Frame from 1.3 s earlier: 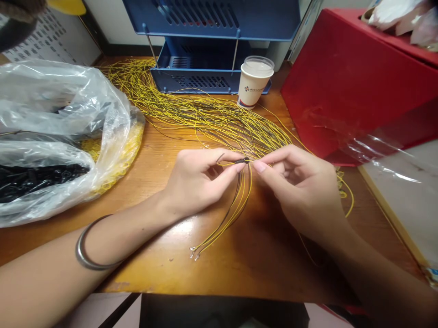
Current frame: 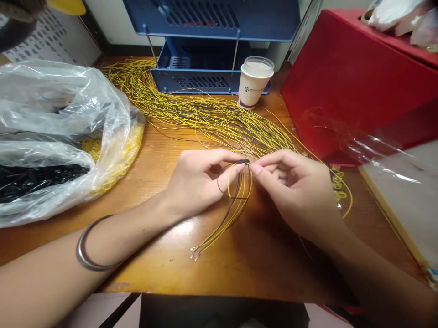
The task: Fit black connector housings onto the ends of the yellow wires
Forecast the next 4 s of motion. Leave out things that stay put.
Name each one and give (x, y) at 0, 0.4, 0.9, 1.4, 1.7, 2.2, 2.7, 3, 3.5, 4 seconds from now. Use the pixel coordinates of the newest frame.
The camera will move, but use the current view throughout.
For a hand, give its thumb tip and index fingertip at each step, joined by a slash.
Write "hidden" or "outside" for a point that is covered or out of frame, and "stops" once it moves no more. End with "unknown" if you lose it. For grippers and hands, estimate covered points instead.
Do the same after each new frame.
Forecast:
black connector sleeve: (242, 161) (242, 161) (239, 157) (237, 153) (243, 160) (243, 161) (241, 157) (237, 153) (240, 158) (242, 159)
left hand: (243, 167)/(245, 163) (245, 167)/(246, 163) (243, 164)/(243, 158) (240, 161)/(240, 155) (244, 166)/(246, 162) (246, 168)/(247, 163) (244, 165)/(245, 159) (239, 159)/(241, 154) (240, 162)/(243, 157) (243, 165)/(246, 161)

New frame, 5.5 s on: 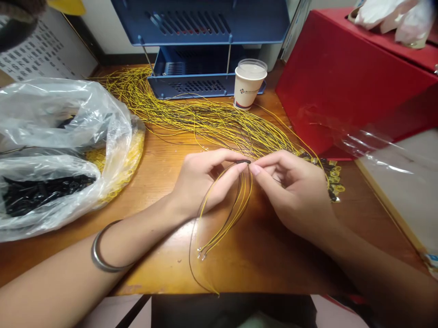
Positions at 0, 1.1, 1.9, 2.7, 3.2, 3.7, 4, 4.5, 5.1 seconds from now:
black connector sleeve: (244, 161) (245, 160) (244, 168) (226, 220) (236, 176) (245, 179) (246, 165) stops
yellow and black wire pair: (249, 163) (249, 162) (249, 167) (218, 211) (230, 170) (245, 179) (248, 166) stops
left hand: (245, 168)/(249, 163) (243, 164)/(246, 158) (236, 148)/(247, 171) (249, 152)/(221, 174) (210, 123)/(187, 111) (249, 175)/(239, 178) (244, 167)/(244, 166) (244, 167)/(247, 166) (244, 165)/(243, 167)
right hand: (254, 169)/(252, 173) (251, 169)/(250, 173) (254, 167)/(254, 170) (245, 224)/(247, 232) (248, 181)/(252, 189) (248, 182)/(246, 191) (254, 169)/(253, 171) (251, 170)/(251, 173) (250, 172)/(249, 174)

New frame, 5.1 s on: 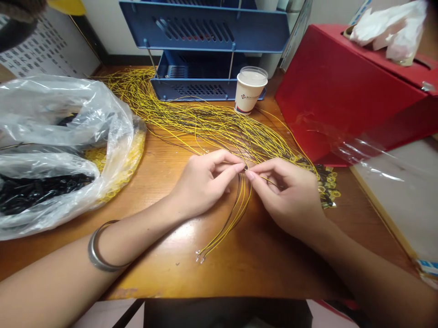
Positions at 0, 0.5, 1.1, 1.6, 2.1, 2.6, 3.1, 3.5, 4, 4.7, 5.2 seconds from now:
black connector sleeve: (245, 167) (247, 169) (244, 164) (244, 165) (242, 163) (239, 159) (234, 155) (241, 161) (244, 165) (236, 156) (236, 158)
left hand: (245, 169)/(243, 171) (247, 171)/(245, 171) (245, 164)/(241, 168) (245, 164)/(241, 168) (243, 162)/(239, 168) (241, 161)/(239, 163) (238, 157)/(235, 159) (241, 163)/(241, 162) (244, 166)/(244, 167) (238, 158)/(238, 156) (238, 160)/(239, 159)
right hand: (250, 176)/(249, 178) (252, 175)/(252, 177) (252, 175)/(251, 176) (253, 173)/(252, 174) (252, 174)/(252, 175) (254, 173)/(253, 174) (254, 174)/(254, 174) (253, 173)/(253, 174) (255, 173)/(254, 174) (257, 172)/(252, 168) (255, 172)/(251, 170)

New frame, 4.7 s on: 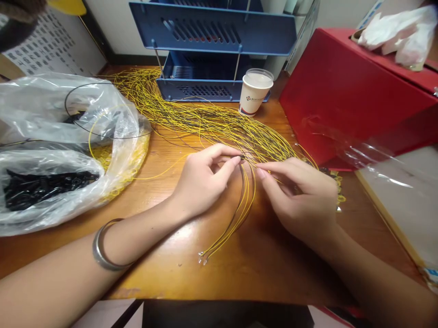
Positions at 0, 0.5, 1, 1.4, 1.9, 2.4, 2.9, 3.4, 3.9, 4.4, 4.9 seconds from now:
black connector sleeve: (242, 158) (241, 159) (244, 160) (251, 168) (251, 168) (248, 165) (245, 159) (247, 161) stops
left hand: (244, 160)/(243, 157) (243, 161)/(244, 160) (246, 162)/(245, 162) (252, 173)/(251, 171) (254, 173)/(252, 170) (250, 167)/(247, 167) (247, 162)/(248, 160) (247, 165)/(250, 158) (245, 160)/(250, 154) (245, 164)/(251, 157) (244, 165)/(245, 164)
right hand: (262, 174)/(257, 170) (261, 174)/(256, 172) (261, 174)/(257, 173) (259, 176)/(255, 177) (261, 177)/(255, 179) (264, 172)/(261, 174) (260, 175)/(259, 176) (262, 174)/(259, 174) (262, 174)/(260, 176) (261, 175)/(259, 177) (259, 174)/(259, 173)

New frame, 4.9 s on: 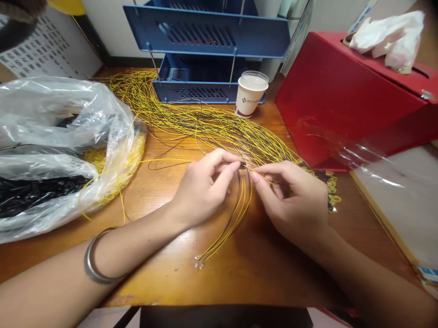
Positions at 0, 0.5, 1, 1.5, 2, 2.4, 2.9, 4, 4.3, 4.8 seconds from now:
black connector sleeve: (242, 165) (245, 167) (242, 162) (239, 160) (234, 154) (232, 150) (243, 164) (248, 170) (242, 163) (243, 163)
yellow and black wire pair: (248, 169) (248, 169) (249, 168) (247, 165) (244, 160) (243, 156) (190, 160) (191, 161) (184, 157) (184, 157)
left hand: (240, 167)/(241, 166) (243, 168)/(243, 168) (242, 165)/(242, 165) (241, 162)/(239, 161) (236, 155)/(235, 157) (234, 150)/(231, 152) (242, 165)/(242, 164) (248, 175)/(249, 171) (243, 166)/(242, 165) (243, 166)/(242, 165)
right hand: (255, 176)/(255, 175) (255, 177)/(253, 178) (258, 176)/(256, 177) (258, 175)/(254, 175) (255, 174)/(255, 171) (255, 168)/(250, 187) (258, 175)/(260, 163) (254, 176)/(254, 176) (256, 178)/(256, 165) (262, 171)/(257, 171)

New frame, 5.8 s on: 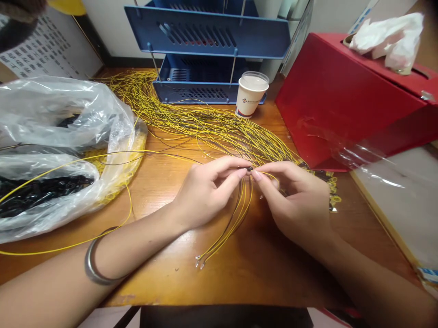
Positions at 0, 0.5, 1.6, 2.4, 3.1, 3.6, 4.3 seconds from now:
black connector sleeve: (249, 169) (243, 164) (262, 162) (255, 167) stops
yellow and black wire pair: (185, 159) (185, 158) (188, 150) (188, 148) (188, 147) (188, 147) (189, 156)
left hand: (246, 174)/(251, 167) (240, 167)/(243, 164) (254, 180)/(244, 187) (244, 166)/(250, 161) (242, 165)/(247, 164) (245, 166)/(247, 165) (245, 170)/(247, 167)
right hand: (257, 175)/(255, 174) (252, 177)/(256, 167) (261, 168)/(265, 162) (257, 170)/(261, 171) (256, 170)/(258, 172) (257, 169)/(257, 173) (252, 173)/(259, 166)

